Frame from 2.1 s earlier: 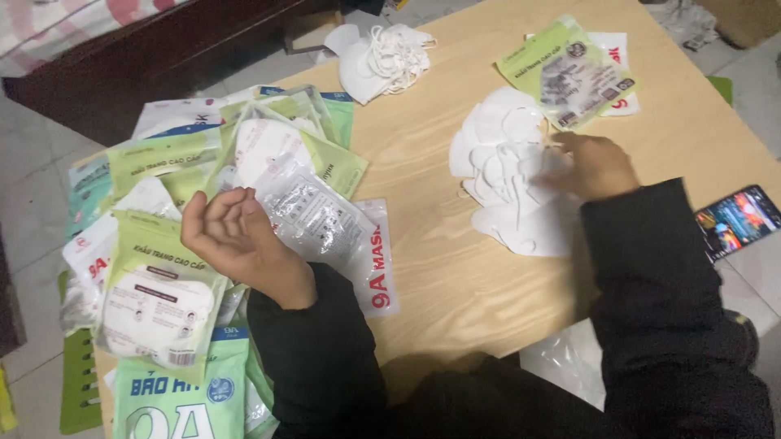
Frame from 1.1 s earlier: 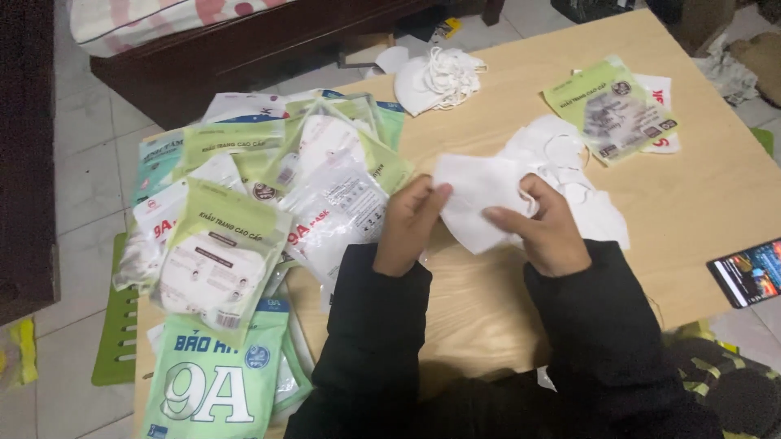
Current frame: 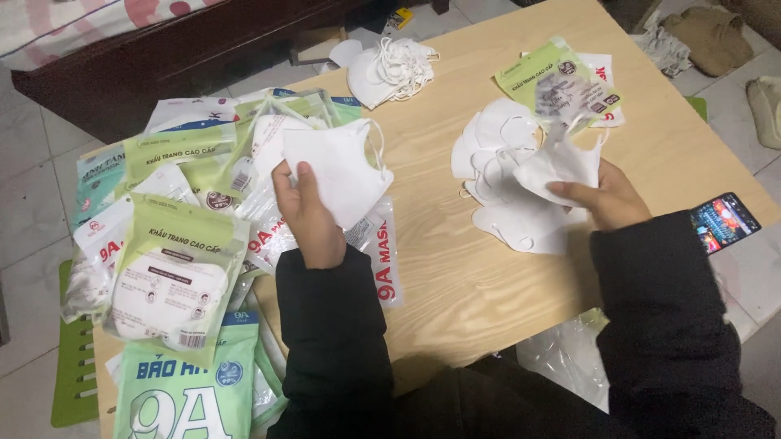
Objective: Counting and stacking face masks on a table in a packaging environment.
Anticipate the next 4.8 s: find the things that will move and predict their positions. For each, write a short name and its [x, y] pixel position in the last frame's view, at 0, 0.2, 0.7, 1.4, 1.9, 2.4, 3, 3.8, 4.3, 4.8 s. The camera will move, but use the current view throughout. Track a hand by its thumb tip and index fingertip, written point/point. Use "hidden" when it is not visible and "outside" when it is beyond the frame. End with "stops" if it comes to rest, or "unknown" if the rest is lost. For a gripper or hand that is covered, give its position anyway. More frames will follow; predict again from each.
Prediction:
hand-sorted stack of white face masks: [337, 168] [364, 160] [381, 159] [383, 162] [349, 159] [318, 161] [323, 161] [328, 164] [340, 168] [328, 171]
white face mask: [558, 168] [512, 168] [396, 167] hidden hidden hidden hidden hidden hidden hidden
white face mask: hidden hidden hidden hidden hidden [531, 206] [601, 143] hidden hidden hidden
white face mask: hidden hidden hidden hidden hidden hidden [544, 205] [571, 159] [582, 163] hidden
white face mask: hidden hidden hidden hidden hidden hidden hidden [501, 178] [504, 165] [432, 141]
left hand: [302, 164]/[298, 152] [348, 163]/[331, 147] [336, 157]/[354, 140] [359, 163]/[368, 151] [327, 163]/[327, 156] [296, 166]/[290, 147] [302, 166]/[291, 145] [303, 164]/[300, 145] [308, 166]/[308, 150] [304, 167]/[304, 151]
right hand: [553, 189]/[553, 162] [502, 195]/[517, 168] [430, 163]/[448, 177] [399, 181]/[404, 183] [426, 200]/[433, 191] [533, 216]/[545, 186] [616, 164]/[655, 146] [593, 162]/[626, 130] [481, 202]/[485, 172] [440, 161]/[462, 138]

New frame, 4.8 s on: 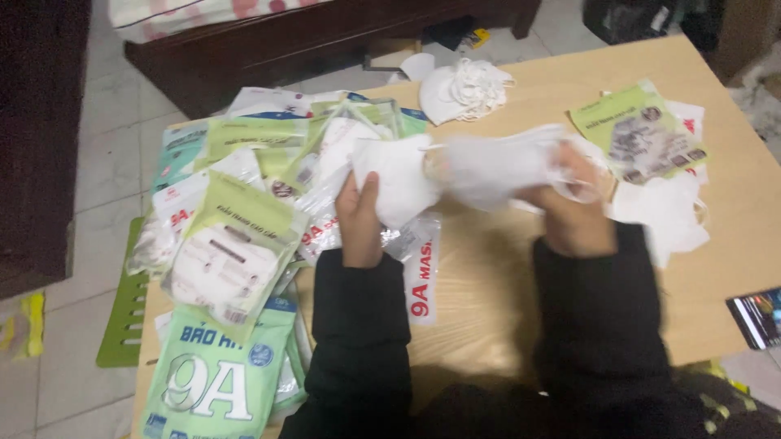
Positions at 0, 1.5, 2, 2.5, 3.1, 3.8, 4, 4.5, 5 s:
hand-sorted stack of white face masks: [393, 178] [363, 169] [346, 169] [353, 170] [383, 186] [394, 176] [400, 176] [408, 180] [400, 188]
pile of white face masks with tangled ear loops: [464, 90] [464, 90] [459, 87] [515, 173] [516, 183] stops
white face mask: hidden hidden hidden hidden hidden [511, 179] [524, 171] [534, 160] [543, 162]
left hand: [372, 171]/[374, 155] [340, 170]/[339, 159] [320, 173]/[323, 158] [327, 171]/[331, 159] [357, 178]/[359, 162] [368, 190]/[380, 161] [373, 190]/[384, 162] [378, 186]/[388, 163] [372, 182]/[374, 164]
right hand: [509, 189]/[537, 169] [454, 120]/[471, 98] [444, 97]/[478, 64] [520, 179]/[535, 144] [500, 183]/[500, 156] [529, 159]/[531, 156] [542, 152]/[549, 148] [555, 136]/[565, 139] [557, 130]/[577, 128]

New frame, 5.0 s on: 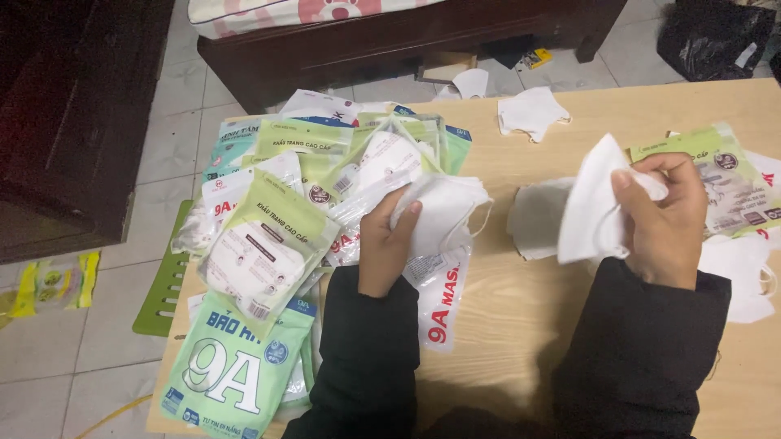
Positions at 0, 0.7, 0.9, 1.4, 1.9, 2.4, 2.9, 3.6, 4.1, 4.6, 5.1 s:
hand-sorted stack of white face masks: [442, 212] [459, 223] [463, 225] [462, 222] [464, 214] [480, 237] [479, 255] [481, 254] [472, 245] [435, 209] [402, 199]
white face mask: [598, 205] [466, 226] hidden hidden hidden hidden hidden hidden hidden hidden hidden
left hand: [414, 203]/[419, 184] [426, 198]/[451, 193] [443, 204]/[455, 199] [433, 200]/[443, 191] [434, 204]/[445, 187] [464, 239]/[484, 217] [466, 256]/[484, 251] [466, 253]/[472, 252] [440, 226]/[425, 218] [419, 199]/[423, 201] [391, 190]/[393, 189]
right hand: [619, 174]/[642, 174] [482, 204]/[502, 198] [482, 206]/[501, 198] [481, 208]/[505, 190] [482, 209]/[511, 177] [498, 231]/[501, 217] [506, 247]/[508, 234] [507, 243]/[508, 238] [486, 234]/[493, 210] [558, 178]/[571, 156] [564, 201]/[566, 191]

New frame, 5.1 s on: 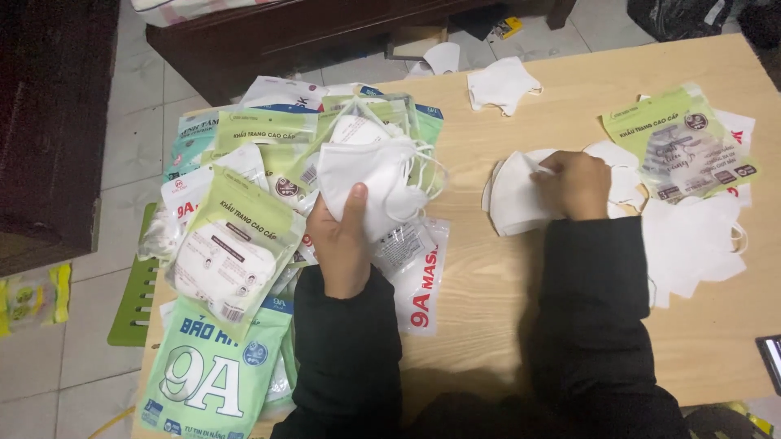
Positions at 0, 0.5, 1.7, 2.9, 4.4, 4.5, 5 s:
hand-sorted stack of white face masks: [370, 187] [413, 199] [396, 196] [375, 188] [443, 215] [436, 204] [407, 197]
white face mask: [527, 188] [446, 185] hidden hidden hidden hidden hidden
white face mask: hidden hidden hidden [531, 191] [448, 216] hidden hidden
left hand: [357, 179]/[361, 177] [400, 196]/[405, 180] [369, 184]/[380, 175] [341, 177]/[357, 180] [433, 189]/[437, 192] [413, 191]/[418, 194] [379, 184]/[378, 161]
right hand: [540, 175]/[542, 164] [462, 252]/[461, 237] [430, 239]/[421, 243] [547, 162]/[547, 149] [464, 183]/[477, 170] [485, 174]/[501, 155] [541, 178]/[559, 168]

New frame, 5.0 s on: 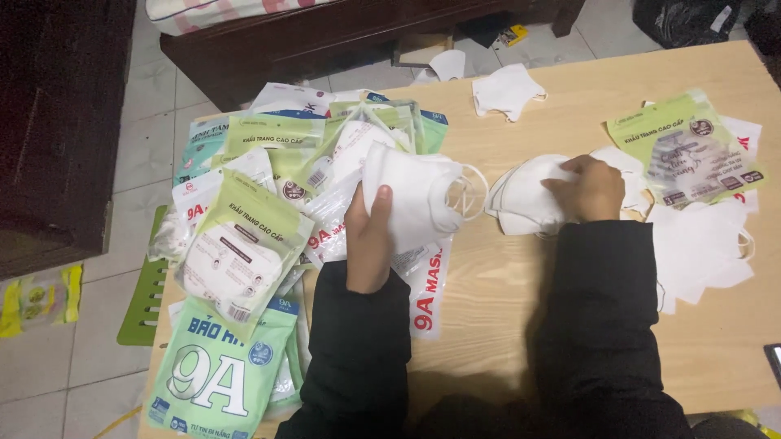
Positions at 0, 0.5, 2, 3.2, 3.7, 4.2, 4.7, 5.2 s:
hand-sorted stack of white face masks: [411, 198] [412, 194] [461, 217] [403, 194] [391, 194] [409, 203] [444, 218] [414, 203]
white face mask: [539, 189] [567, 166] [465, 220] hidden hidden hidden hidden hidden
white face mask: hidden hidden hidden [543, 195] [544, 188] [569, 172] [448, 221] hidden
left hand: [383, 184]/[383, 162] [383, 184]/[384, 163] [449, 192]/[456, 197] [392, 182]/[390, 169] [378, 189]/[369, 166] [393, 197]/[389, 169] [407, 194]/[427, 190] [393, 185]/[397, 174]
right hand: [545, 182]/[563, 171] [589, 150]/[595, 151] [468, 184]/[471, 165] [545, 214]/[548, 176] [551, 199]/[551, 190] [598, 178]/[603, 170] [466, 209]/[474, 192] [563, 177]/[578, 146]

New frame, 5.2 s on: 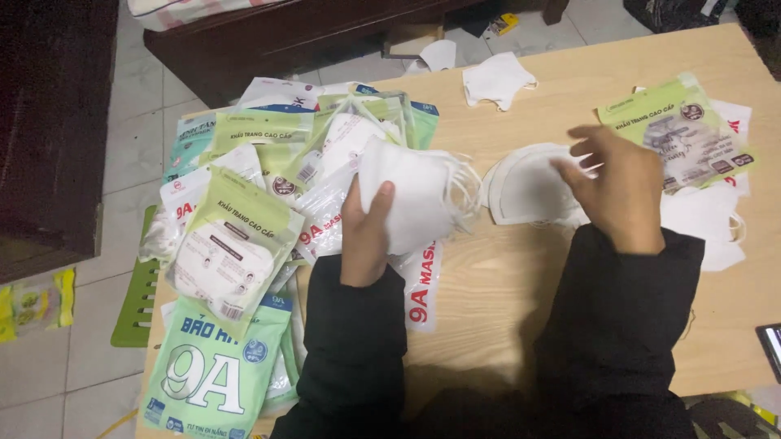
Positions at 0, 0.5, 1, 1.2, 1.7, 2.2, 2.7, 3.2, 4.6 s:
hand-sorted stack of white face masks: [409, 195] [400, 192] [408, 196] [428, 209] [438, 208] [402, 196] [393, 195] [391, 194] [413, 198]
white face mask: hidden [535, 187] [557, 163] [440, 214] [440, 208] hidden hidden hidden hidden
white face mask: hidden hidden hidden hidden hidden hidden [528, 188] [530, 174] [515, 212]
left hand: [387, 177]/[391, 166] [378, 172]/[381, 160] [385, 182]/[383, 159] [405, 184]/[409, 179] [426, 189]/[426, 183] [380, 177]/[386, 171] [370, 179]/[371, 172] [366, 183]/[363, 160] [392, 186]/[393, 169]
right hand: [559, 164]/[573, 133] [543, 204]/[532, 176] [563, 164]/[587, 171] [450, 226]/[459, 212] [448, 203]/[464, 190] [537, 221]/[530, 164] [539, 203]/[544, 162] [555, 158]/[559, 157] [529, 193]/[554, 171]

